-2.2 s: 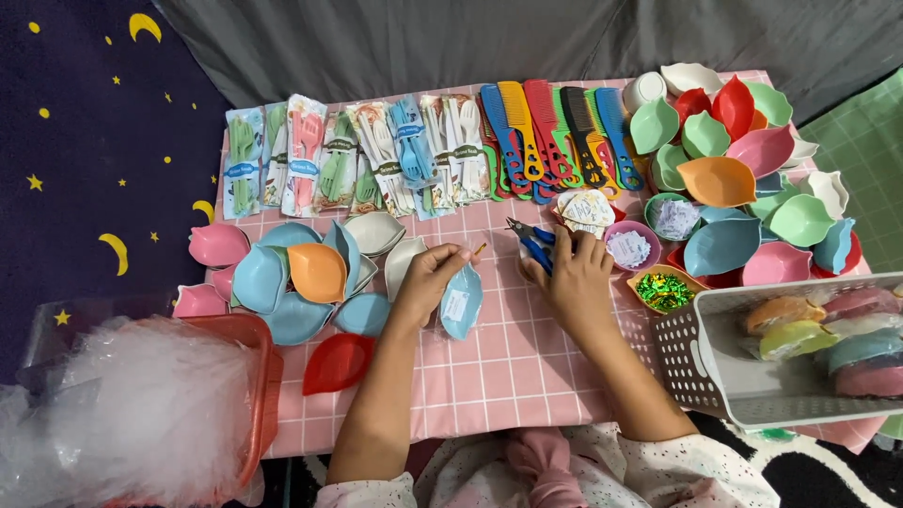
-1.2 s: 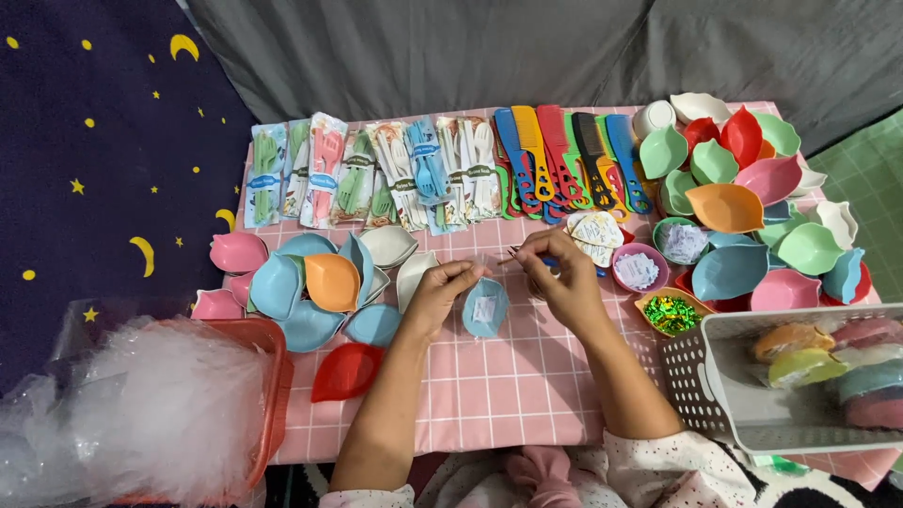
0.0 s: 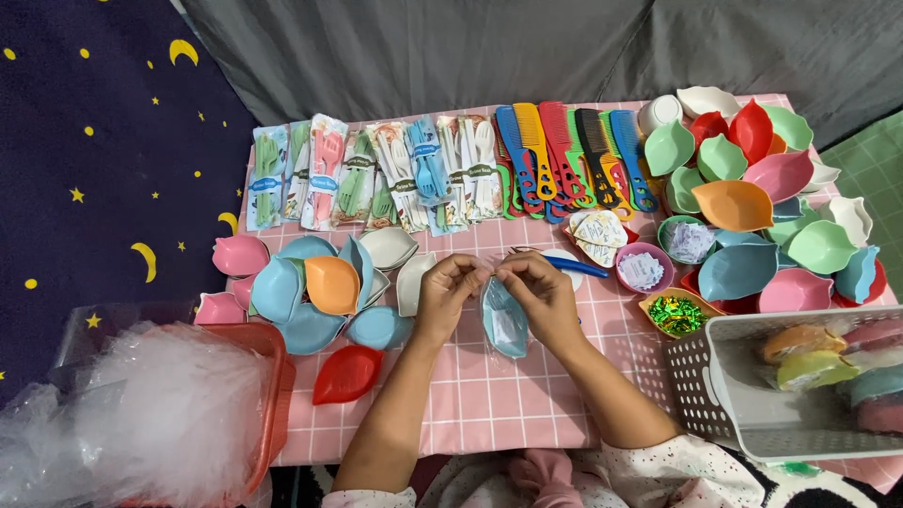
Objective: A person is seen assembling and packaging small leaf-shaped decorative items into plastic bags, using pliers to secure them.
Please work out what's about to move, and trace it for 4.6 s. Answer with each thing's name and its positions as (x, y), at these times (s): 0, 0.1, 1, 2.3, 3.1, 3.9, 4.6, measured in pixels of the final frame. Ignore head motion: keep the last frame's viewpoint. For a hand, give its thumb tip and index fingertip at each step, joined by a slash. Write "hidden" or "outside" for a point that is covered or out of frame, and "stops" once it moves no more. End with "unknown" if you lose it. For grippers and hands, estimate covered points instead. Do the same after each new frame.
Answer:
left hand: (489, 267)/(488, 265) (487, 271)/(488, 269) (490, 280)/(502, 272) (495, 274)/(498, 268) (511, 282)/(516, 273) (511, 282)/(511, 273) (503, 275)/(503, 268)

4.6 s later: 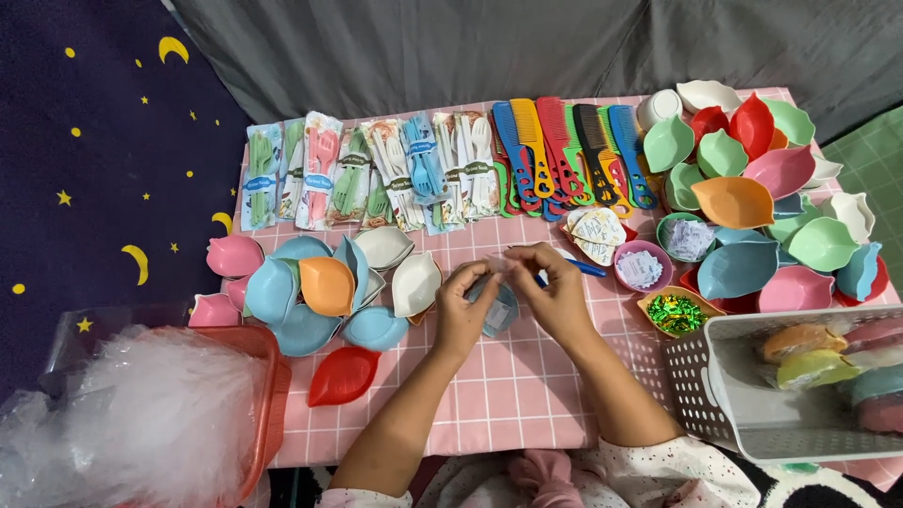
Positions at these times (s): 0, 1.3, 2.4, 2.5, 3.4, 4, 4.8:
blue leaf dish in clear bag: (495, 306) (499, 301) (495, 320) (495, 321) (494, 328) (490, 316) (492, 299)
left hand: (498, 276)/(498, 269) (475, 266)/(473, 267) (508, 283)/(505, 270) (502, 281)/(502, 271) (506, 292)/(506, 282) (493, 277)/(491, 276) (480, 272)/(470, 280)
right hand: (506, 264)/(502, 261) (480, 282)/(483, 274) (499, 267)/(497, 264) (498, 266)/(496, 265) (502, 270)/(496, 268) (509, 268)/(507, 262) (477, 284)/(486, 284)

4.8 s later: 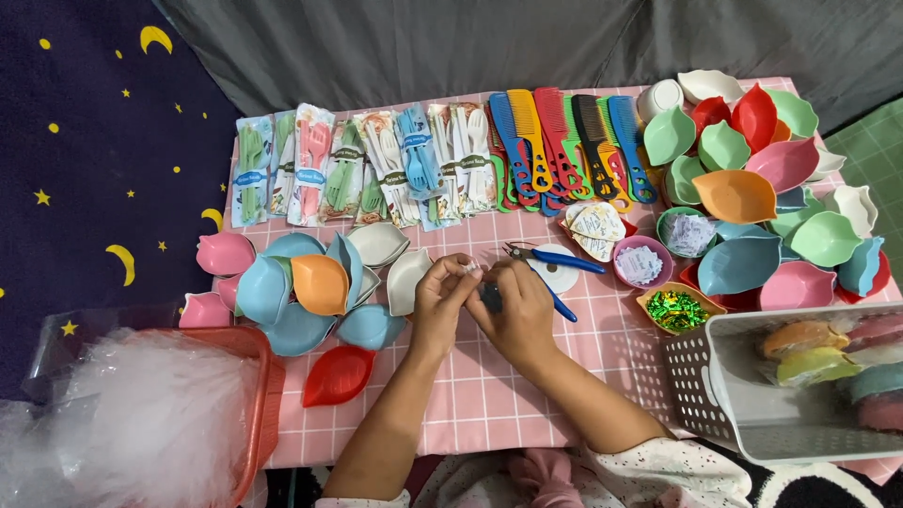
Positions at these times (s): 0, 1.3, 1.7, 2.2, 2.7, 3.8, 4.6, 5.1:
blue leaf dish in clear bag: (491, 298) (487, 297) (485, 298) (490, 310) (493, 317) (493, 316) (500, 286) (529, 290)
left hand: (479, 270)/(468, 278) (472, 266)/(476, 262) (473, 268)/(475, 267) (496, 278)/(492, 259) (497, 280)/(484, 258) (502, 283)/(494, 272) (515, 294)/(498, 270) (489, 313)/(490, 250)
right hand: (475, 283)/(485, 283) (474, 286)/(485, 284) (474, 291)/(484, 287) (494, 273)/(501, 273) (500, 264)/(492, 266) (511, 261)/(504, 267) (518, 268)/(521, 268) (564, 286)/(563, 286)

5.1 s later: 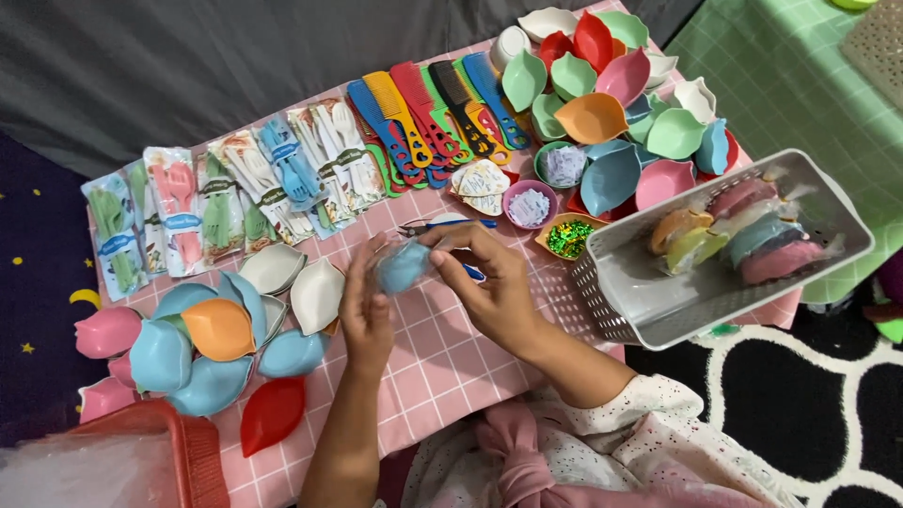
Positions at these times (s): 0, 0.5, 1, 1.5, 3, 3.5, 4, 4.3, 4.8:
blue leaf dish in clear bag: (402, 267) (407, 285) (643, 287) (714, 273) hidden (717, 276) stops
left hand: (378, 300)/(368, 240) (366, 331)/(412, 253) (353, 309)/(371, 268) (329, 299)/(344, 262) (316, 288)/(338, 258) (311, 288)/(328, 261) (261, 330)/(270, 302) outside outside
right hand: (431, 251)/(433, 252) (428, 282)/(443, 261) (709, 319)/(700, 318) (731, 273)/(746, 268) (648, 260)/(646, 234) (779, 189)/(783, 190) (494, 338)/(506, 341) (486, 331)/(493, 337) (456, 338)/(458, 329)

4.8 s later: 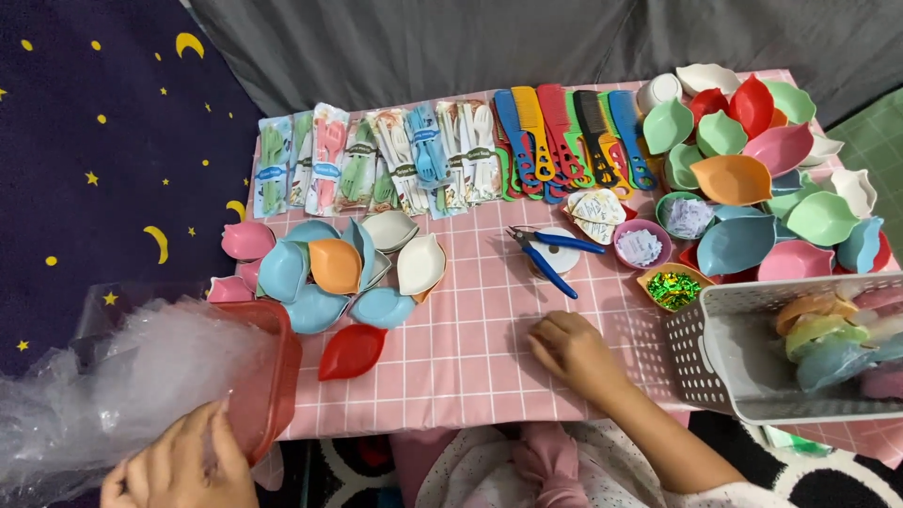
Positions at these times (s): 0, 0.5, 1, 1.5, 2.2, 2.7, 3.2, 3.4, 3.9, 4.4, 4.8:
white leaf dish: (420, 264) (416, 263) (418, 269) (513, 183) (504, 218) (494, 243) (501, 256) (500, 263) (491, 264) stops
clear plastic bag: hidden (216, 408) (427, 305) (464, 292) (484, 267) (484, 276) stops
left hand: (209, 395)/(215, 406) (158, 476)/(164, 464) (367, 304)/(375, 297) (459, 237)/(465, 236) (474, 226)/(466, 199) (460, 230)/(474, 232) (473, 244)/(486, 241) stops
right hand: (529, 341)/(532, 334) (433, 244)/(429, 232) (433, 238)/(429, 234) (546, 149)/(536, 137) (522, 183)/(513, 176) (505, 201)/(491, 192) (505, 213)/(494, 207) (502, 219)/(495, 216) (525, 201)/(515, 196) (640, 238)/(654, 229) (634, 231)/(641, 235)

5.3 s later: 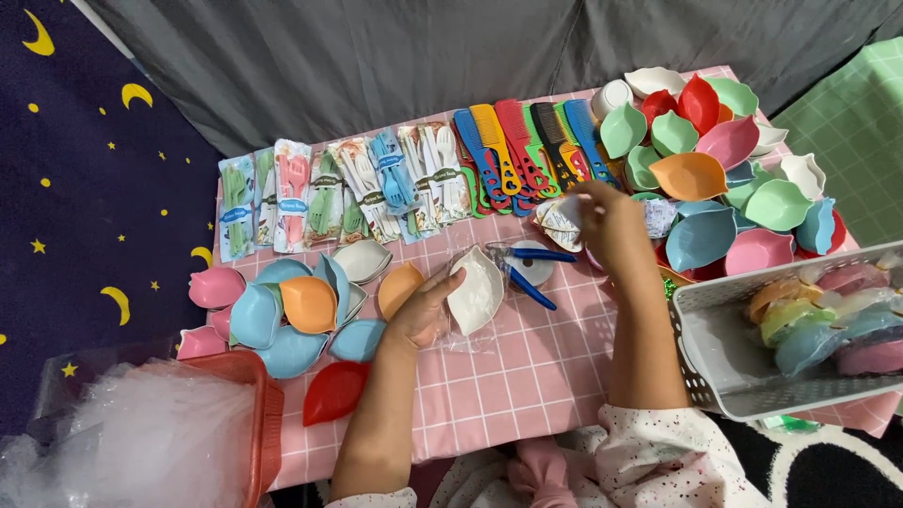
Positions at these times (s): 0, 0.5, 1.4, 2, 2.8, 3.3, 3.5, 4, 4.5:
white leaf dish: (476, 291) (474, 294) (464, 277) (465, 279) (459, 280) (459, 279) (459, 280) (467, 272) (457, 263)
clear plastic bag: (471, 302) (470, 304) (465, 285) (465, 277) (460, 276) (460, 274) (460, 274) (467, 270) (460, 258)
small white paper label: (570, 206) (480, 252) (466, 274) (467, 287) (464, 288) (463, 290) (463, 292) (468, 285) (461, 275)
left hand: (460, 270)/(473, 261) (459, 265)/(472, 257) (435, 255)/(456, 245) (436, 249)/(453, 236) (430, 244)/(451, 236) (417, 245)/(447, 237) (415, 244)/(447, 236) (452, 259)/(455, 244) (434, 246)/(447, 242)
right hand: (581, 207)/(561, 195) (492, 238)/(480, 240) (482, 242)/(472, 210) (482, 240)/(471, 226) (480, 240)/(466, 232) (476, 248)/(467, 223) (477, 250)/(471, 246) (466, 232)/(465, 233) (482, 250)/(471, 235)

